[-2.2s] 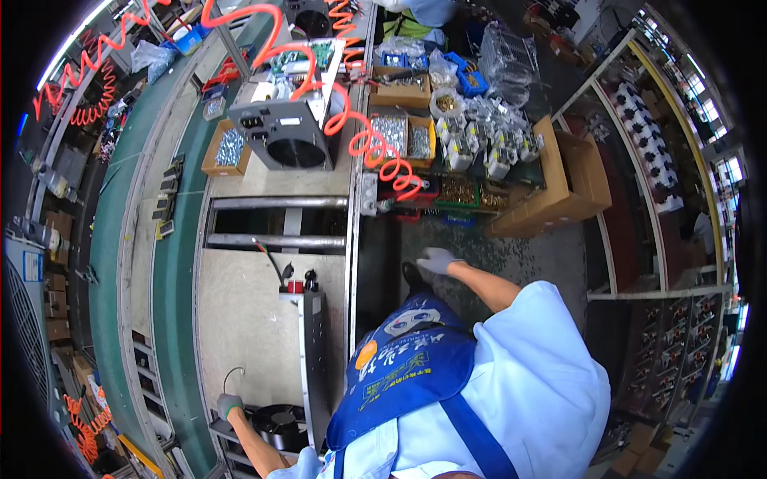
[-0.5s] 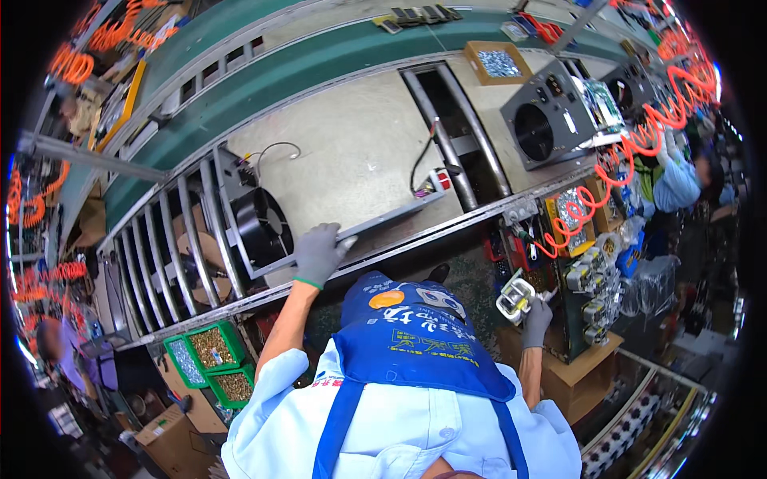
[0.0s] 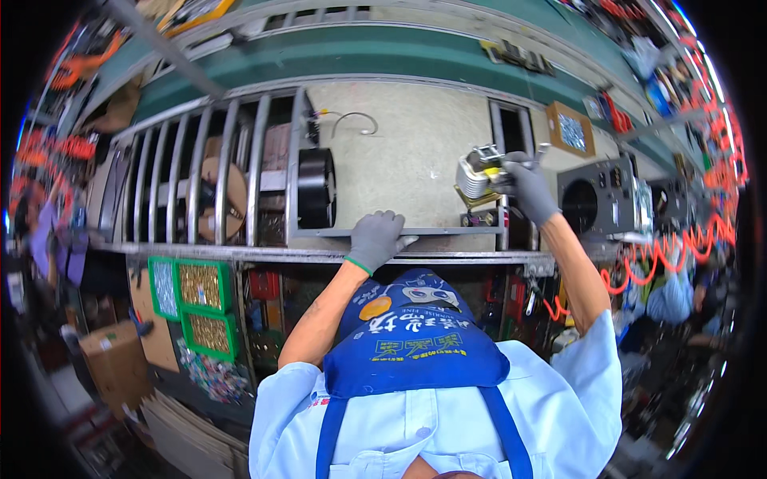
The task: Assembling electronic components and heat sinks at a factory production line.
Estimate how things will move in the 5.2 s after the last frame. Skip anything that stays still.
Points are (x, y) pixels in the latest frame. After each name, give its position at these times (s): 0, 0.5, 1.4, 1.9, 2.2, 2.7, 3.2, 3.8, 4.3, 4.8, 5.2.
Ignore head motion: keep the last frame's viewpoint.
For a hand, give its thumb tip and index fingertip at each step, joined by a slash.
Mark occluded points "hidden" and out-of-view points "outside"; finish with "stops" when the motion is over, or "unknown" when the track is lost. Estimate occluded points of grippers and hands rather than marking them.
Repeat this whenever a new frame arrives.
grey metal chassis with black fan: (374, 232) (408, 225) (403, 195) stops
transformer with white coils: (481, 177) (437, 185) (443, 176) hidden hidden hidden hidden hidden hidden hidden hidden
left hand: (411, 238)/(395, 227) (417, 238)/(398, 225) (232, 286)/(229, 283) (229, 272)/(221, 265) (226, 278)/(224, 274) (226, 286)/(223, 284) (225, 287)/(221, 285) (230, 283)/(220, 284) (235, 285)/(227, 281) (229, 282)/(231, 279) (227, 280)/(229, 278)
right hand: (507, 167)/(503, 165) (436, 157)/(434, 159) (445, 130)/(456, 136) (336, 172)/(340, 163) (237, 227)/(238, 220) (224, 266)/(226, 265) (212, 273)/(216, 274) (227, 275)/(227, 271) (223, 284)/(227, 281) (226, 284)/(229, 282) (227, 278)/(226, 274)

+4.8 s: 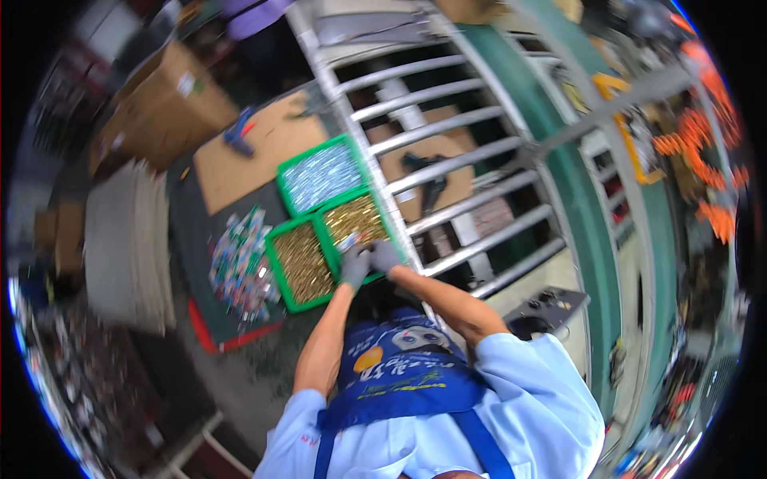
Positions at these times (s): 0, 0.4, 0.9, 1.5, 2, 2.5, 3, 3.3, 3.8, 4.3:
handful of brass screws: hidden (349, 252) (323, 251) (334, 250) (343, 254) (355, 263) (351, 276) (350, 292) (359, 307) (437, 364)
handful of silver nuts: hidden hidden hidden hidden (333, 171) (338, 169) (335, 162) (355, 174) (431, 361) (453, 404)
left hand: (367, 252)/(367, 248) (370, 252)/(370, 249) (351, 246)/(362, 249) (340, 253)/(362, 252) (343, 255)/(362, 254) (358, 260)/(360, 253) (360, 258)/(365, 254) (362, 254)/(366, 251) (357, 247)/(366, 247) (379, 261)/(380, 262)
right hand: (365, 252)/(366, 251) (377, 256)/(377, 249) (363, 241)/(358, 245) (330, 175)/(328, 174) (332, 164)/(326, 159) (341, 155)/(333, 157) (335, 154)/(330, 152) (351, 170)/(352, 158) (437, 356)/(437, 348) (460, 400)/(460, 396)

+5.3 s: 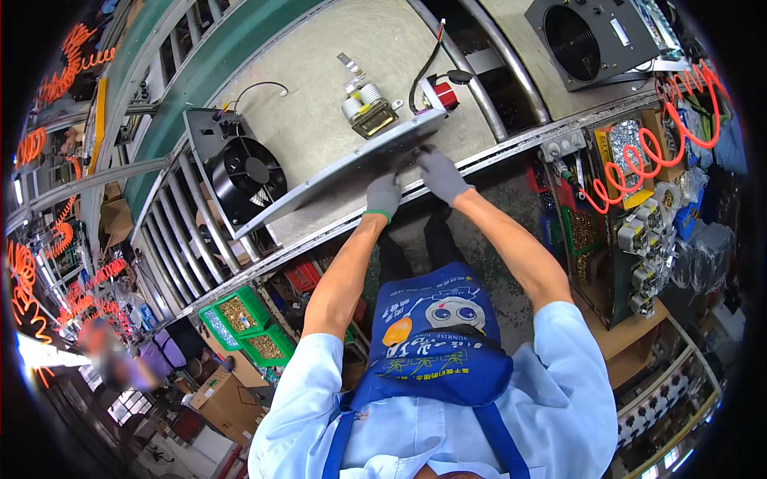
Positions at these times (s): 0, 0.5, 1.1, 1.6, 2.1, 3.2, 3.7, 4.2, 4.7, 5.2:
transformer with white coils: (368, 110) (368, 110) (368, 110) (368, 110) (368, 110) (368, 110) (368, 110) (378, 118) (399, 137) (398, 137)
pneumatic screwdriver with orange hose: (580, 171) (559, 167) (517, 220) (476, 243) (489, 262) (451, 213) (450, 212) (450, 214) (455, 217) (449, 215)
left hand: (397, 178)/(393, 177) (388, 180)/(381, 177) (387, 182)/(381, 181) (440, 170)/(444, 176) (446, 187)/(452, 191) (404, 176)/(402, 177) (344, 111)/(350, 105) (375, 79)/(378, 78) (403, 101)/(403, 98) (403, 102)/(402, 100)
right hand: (429, 167)/(423, 160) (551, 172)/(561, 173) (516, 236)/(522, 234) (474, 272)/(488, 264) (491, 291)/(501, 276) (449, 236)/(459, 229) (449, 238)/(460, 230) (449, 241)/(461, 232) (454, 243)/(466, 231) (447, 237)/(460, 235)

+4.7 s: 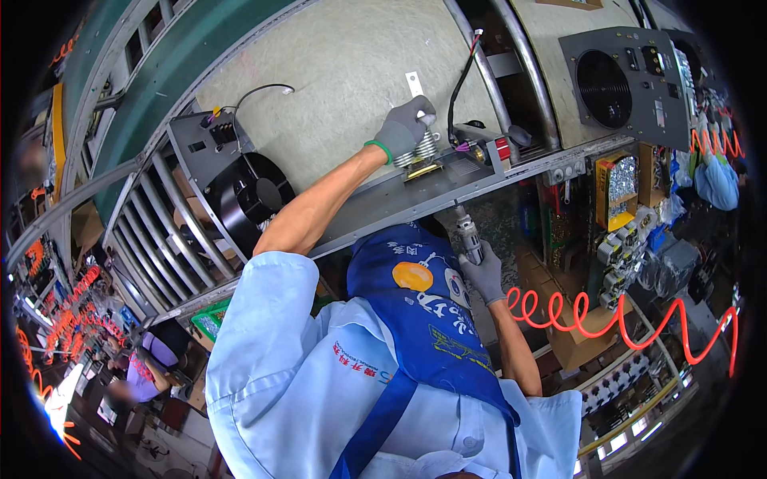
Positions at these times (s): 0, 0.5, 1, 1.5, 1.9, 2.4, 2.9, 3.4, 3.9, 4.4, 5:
transformer with white coils: (417, 151) (416, 151) (417, 149) (413, 138) (407, 135) (409, 139) (408, 138) (408, 139) (410, 140) (413, 148) (424, 155)
left hand: (431, 119)/(430, 114) (431, 120)/(428, 116) (424, 121)/(422, 115) (414, 119)/(412, 111) (430, 147)/(429, 144) (436, 162)/(435, 158) (434, 163)/(433, 159) (431, 163)/(431, 162) (437, 167)/(434, 165) (435, 113)/(417, 117) (441, 111)/(420, 110)

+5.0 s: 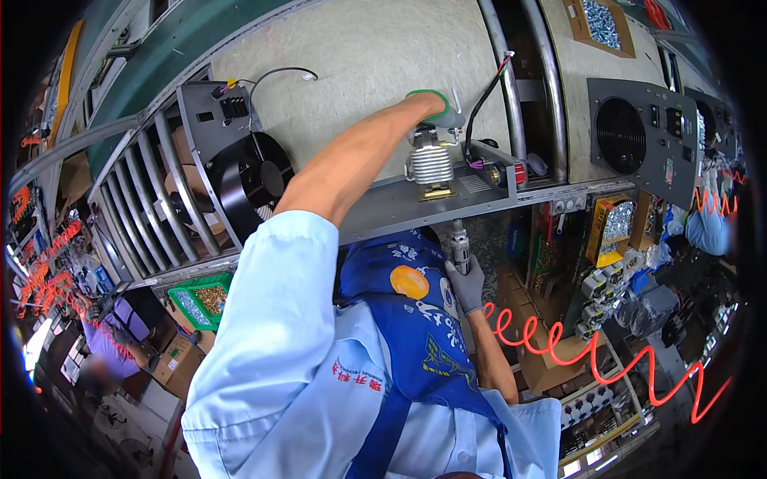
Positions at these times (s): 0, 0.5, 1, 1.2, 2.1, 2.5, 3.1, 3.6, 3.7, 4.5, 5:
transformer with white coils: (431, 164) (442, 163) (446, 160) (443, 153) (463, 150) stops
pneumatic screwdriver with orange hose: (460, 250) (462, 248) (464, 247) (461, 246) (475, 282) (469, 294) (474, 291) (469, 275) (467, 268) (473, 267) (465, 257)
left hand: (458, 123)/(435, 118) (459, 121)/(445, 116) (464, 119)/(446, 118) (469, 116)/(442, 117) (416, 181)/(408, 172) (457, 220)/(458, 223) (459, 200)/(452, 194) (447, 169)/(447, 164) (439, 175)/(440, 169) (457, 164)/(456, 157) (425, 223)/(423, 215)
right hand: (449, 264)/(459, 262) (452, 262)/(460, 262) (453, 260)/(464, 260) (450, 261)/(460, 258) (463, 300)/(471, 296) (459, 315)/(469, 306) (462, 311)/(471, 304) (458, 296)/(468, 291) (454, 290)/(465, 284) (459, 289)/(469, 282) (455, 282)/(466, 271)

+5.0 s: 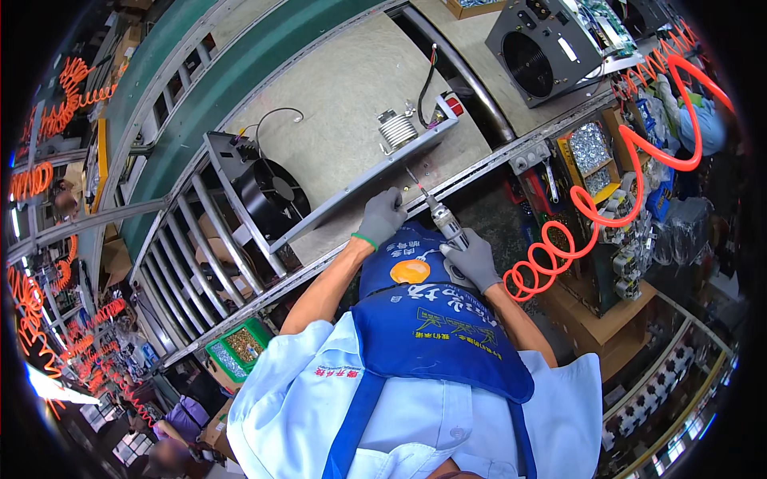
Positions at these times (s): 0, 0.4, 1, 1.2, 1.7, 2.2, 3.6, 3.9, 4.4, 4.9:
pneumatic screwdriver with orange hose: (447, 224) (454, 223) (458, 235) (453, 239) (474, 226) (461, 235) (454, 235) (469, 238) (480, 248) (491, 258)
left hand: (403, 208)/(399, 202) (371, 157)/(373, 149) (409, 165)/(411, 161) (409, 167)/(411, 164) (406, 169)/(408, 166) (404, 169)/(407, 167) (407, 187)/(404, 179) (414, 190)/(407, 188) (436, 183)/(438, 187) (454, 203)/(454, 209)
right hand: (446, 248)/(456, 239) (452, 245)/(463, 236) (452, 258)/(460, 251) (445, 259)/(454, 253) (472, 244)/(487, 227) (455, 253)/(466, 250) (449, 254)/(460, 250) (466, 261)/(475, 258) (478, 270)/(489, 261) (492, 282)/(500, 272)

